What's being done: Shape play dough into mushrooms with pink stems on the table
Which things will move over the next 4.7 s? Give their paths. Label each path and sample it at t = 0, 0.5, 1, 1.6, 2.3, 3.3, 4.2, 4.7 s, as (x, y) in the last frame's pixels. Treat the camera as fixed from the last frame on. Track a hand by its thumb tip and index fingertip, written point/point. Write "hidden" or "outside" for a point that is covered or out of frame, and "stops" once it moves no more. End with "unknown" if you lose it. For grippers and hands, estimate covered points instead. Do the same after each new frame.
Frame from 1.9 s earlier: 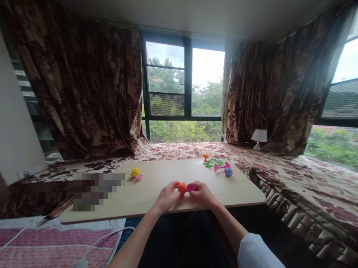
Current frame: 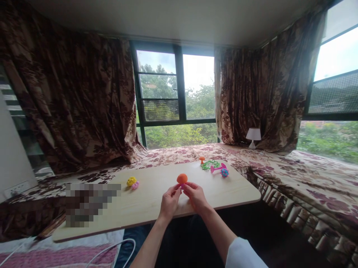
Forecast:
orange mushroom cap: (182, 179) (178, 180) (176, 179) (181, 180) (187, 182) (184, 186) (183, 185) (182, 190)
pink mushroom stem: (183, 186) (180, 187) (178, 188) (181, 190) hidden (171, 188) hidden hidden
right hand: (185, 184)/(183, 184) (182, 187)/(180, 185) (183, 186)/(182, 184) (184, 178)/(182, 176) (187, 181)/(184, 181) (183, 185)/(182, 185) stops

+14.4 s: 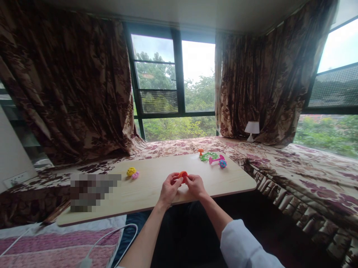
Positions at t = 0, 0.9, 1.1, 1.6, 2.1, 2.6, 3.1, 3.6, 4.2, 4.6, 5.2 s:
orange mushroom cap: (183, 176) (184, 176) (184, 178) (184, 178) (185, 178) (191, 173) (189, 178) (189, 178) (183, 179) (180, 182) (180, 181)
left hand: (180, 178)/(181, 174) (181, 178)/(181, 174) (182, 178)/(182, 173) (186, 181)/(184, 175) (185, 182)/(182, 175) (187, 185)/(181, 173) (135, 190)/(129, 175) (127, 191)/(125, 175) (179, 184)/(177, 176) stops
right hand: (183, 176)/(183, 178) (183, 178)/(183, 177) (183, 178)/(184, 177) (186, 176)/(186, 176) (185, 177)/(186, 176) (191, 172)/(192, 172) (189, 176)/(190, 178) (189, 178)/(188, 178) (182, 178)/(182, 179) (181, 181)/(182, 183) (183, 179)/(183, 180)

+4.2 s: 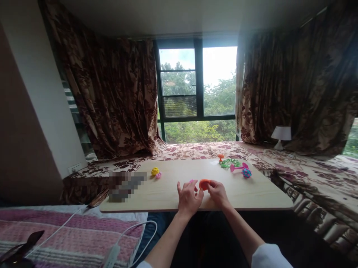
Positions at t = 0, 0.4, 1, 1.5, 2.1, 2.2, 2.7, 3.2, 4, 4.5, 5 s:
left hand: (202, 189)/(199, 181) (201, 187)/(199, 181) (203, 189)/(200, 181) (203, 193)/(202, 178) (202, 191)/(202, 179) (202, 191)/(202, 179) (203, 192)/(202, 180) (204, 192)/(204, 180) (202, 181)/(203, 176) stops

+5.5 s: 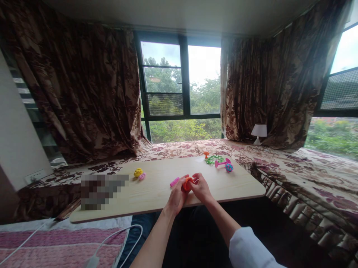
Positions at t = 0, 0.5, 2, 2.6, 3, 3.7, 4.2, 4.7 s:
right hand: (191, 178)/(192, 177) (189, 180)/(189, 179) (186, 183)/(186, 182) stops

